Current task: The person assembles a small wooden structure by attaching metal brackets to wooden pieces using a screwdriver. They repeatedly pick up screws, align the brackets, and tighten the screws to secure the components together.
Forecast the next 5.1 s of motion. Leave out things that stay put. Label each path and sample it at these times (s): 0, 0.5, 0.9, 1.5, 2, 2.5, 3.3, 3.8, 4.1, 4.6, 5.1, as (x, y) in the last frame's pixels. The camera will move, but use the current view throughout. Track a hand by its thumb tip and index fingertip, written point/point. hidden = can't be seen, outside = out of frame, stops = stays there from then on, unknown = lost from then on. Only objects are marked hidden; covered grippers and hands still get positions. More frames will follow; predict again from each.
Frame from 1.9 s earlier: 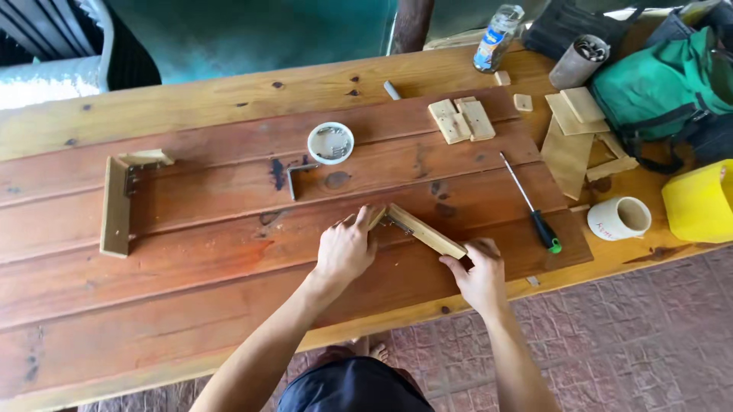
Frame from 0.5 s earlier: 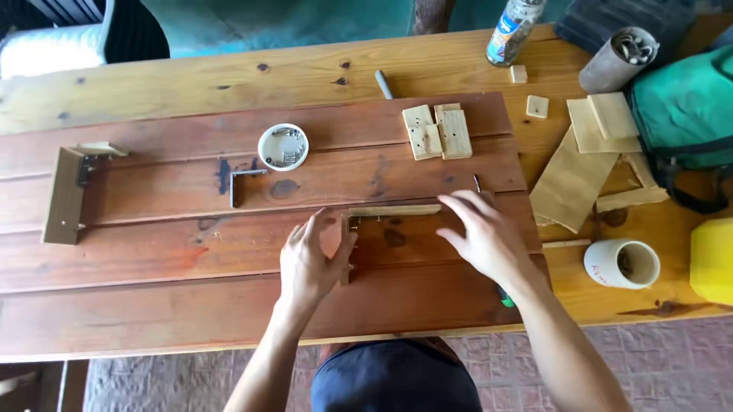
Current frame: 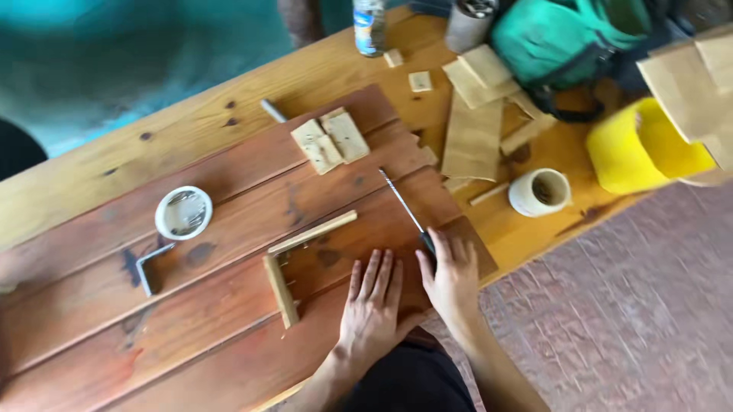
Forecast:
screwdriver with black and green handle: (418, 225) (387, 290) (348, 310) (345, 302) (353, 300) stops
long wooden plank with drilled holes: (313, 232) (313, 232) (315, 232) (310, 223) (310, 223) (308, 220) stops
short wooden piece with metal bracket: (281, 291) (283, 296) (285, 298) (293, 295) stops
left hand: (430, 315)/(399, 261) (306, 269)/(309, 260) (289, 254)/(289, 226) (288, 247)/(279, 251) (288, 246)/(281, 252) (288, 245)/(276, 254) stops
right hand: (420, 250)/(430, 227) (389, 319)/(388, 297) (358, 334)/(347, 319) (348, 329)/(348, 302) (366, 318)/(356, 303) (363, 319)/(351, 302) (358, 315)/(358, 295) (359, 321)/(350, 303) (367, 322)/(355, 298) (365, 321)/(354, 299) (359, 317)/(357, 297)

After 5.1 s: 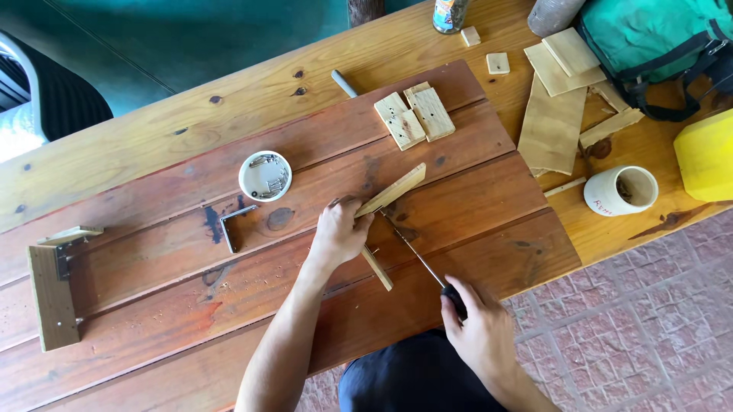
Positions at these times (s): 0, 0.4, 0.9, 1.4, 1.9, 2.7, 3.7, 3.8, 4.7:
screwdriver with black and green handle: (434, 275) (435, 277) (458, 261) (476, 225) stops
long wooden plank with drilled holes: (389, 191) (390, 193) (390, 194) (393, 197) (394, 198) (393, 197) (371, 206) (373, 205) (395, 198)
small metal screw: hidden hidden hidden hidden hidden (361, 224) (263, 185) (264, 185) hidden
left hand: (369, 215)/(355, 225) (369, 216)/(355, 226) (369, 216)/(354, 225) (370, 224)/(366, 221) (376, 220)/(365, 223) (369, 221)/(366, 214) (365, 220)/(364, 209) (366, 220)/(365, 209) (374, 223)/(369, 201)
right hand: (446, 297)/(446, 276) (453, 295)/(446, 281) (471, 285)/(471, 275) (483, 244)/(484, 236) (458, 245)/(461, 232) (365, 230)/(366, 229) (259, 181)/(256, 182) (259, 181)/(257, 183) (494, 229)/(492, 211)

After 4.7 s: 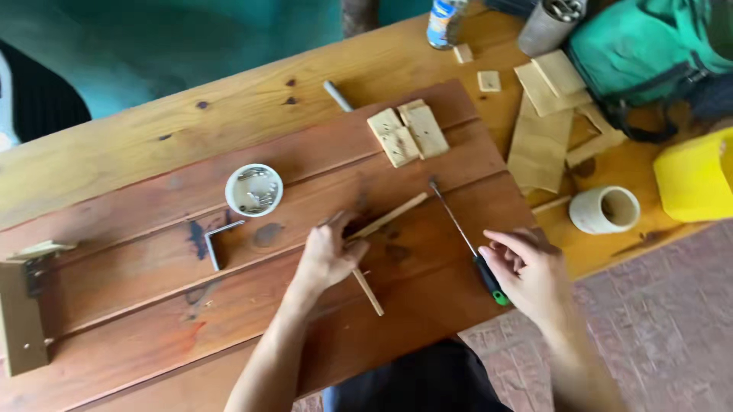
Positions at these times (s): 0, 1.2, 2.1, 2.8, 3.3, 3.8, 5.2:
screwdriver with black and green handle: (471, 247) (413, 308) (411, 313) (415, 315) (418, 310) (416, 312) (432, 319)
left hand: (366, 242)/(361, 218) (345, 239)/(323, 252) (348, 241)/(332, 262) (351, 244)/(330, 259) (350, 246)/(329, 259) (354, 246)/(329, 261) (357, 249)/(334, 264)
right hand: (486, 252)/(485, 234) (433, 333)/(421, 315) (422, 340)/(419, 318) (430, 349)/(427, 306) (430, 336)/(428, 309) (436, 346)/(426, 310) (446, 343)/(442, 314)

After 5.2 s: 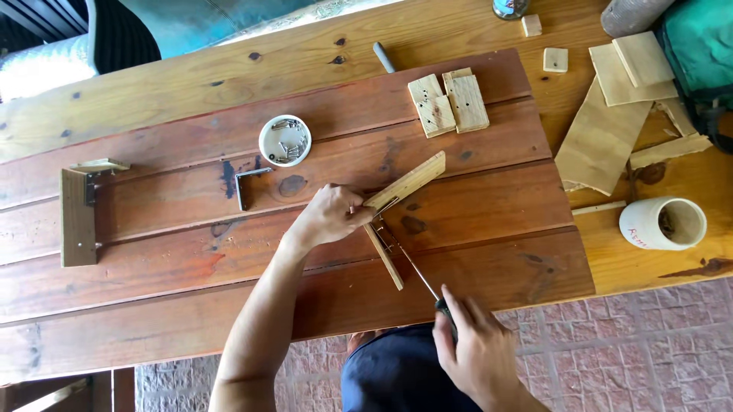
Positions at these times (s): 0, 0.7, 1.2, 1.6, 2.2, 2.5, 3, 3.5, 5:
screwdriver with black and green handle: (433, 293) (437, 277) (432, 279) (429, 278) (470, 272) (573, 228) (539, 199) (411, 152) (411, 152)
long wooden plank with drilled holes: (404, 185) (404, 182) (405, 183) (405, 182) (408, 184) (408, 185) (405, 180) (398, 183) (371, 184)
left hand: (371, 211)/(346, 222) (373, 211)/(347, 224) (372, 211)/(346, 224) (374, 211)/(349, 222) (372, 211)/(348, 222) (374, 217)/(356, 220) (372, 212)/(358, 211) (359, 198)/(372, 176) (325, 188)/(325, 190)
right hand: (440, 316)/(442, 288) (440, 311)/(446, 284) (444, 309)/(443, 289) (437, 311)/(437, 292) (461, 311)/(463, 296) (506, 262)/(512, 253) (504, 247)/(517, 230) (402, 242)/(399, 232) (292, 142)/(280, 138)

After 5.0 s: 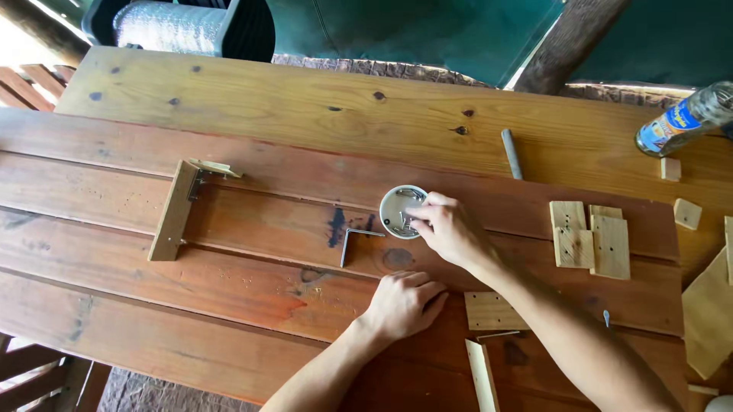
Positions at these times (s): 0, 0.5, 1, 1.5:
long wooden plank with drilled holes: (499, 311) (514, 314) (523, 317) (531, 261)
left hand: (444, 291)/(441, 291) (455, 307)/(453, 298) (461, 308)/(471, 293) (512, 237)/(510, 215)
right hand: (416, 222)/(405, 213) (576, 345)/(546, 304) (569, 362)/(564, 328) (521, 310)/(549, 296)

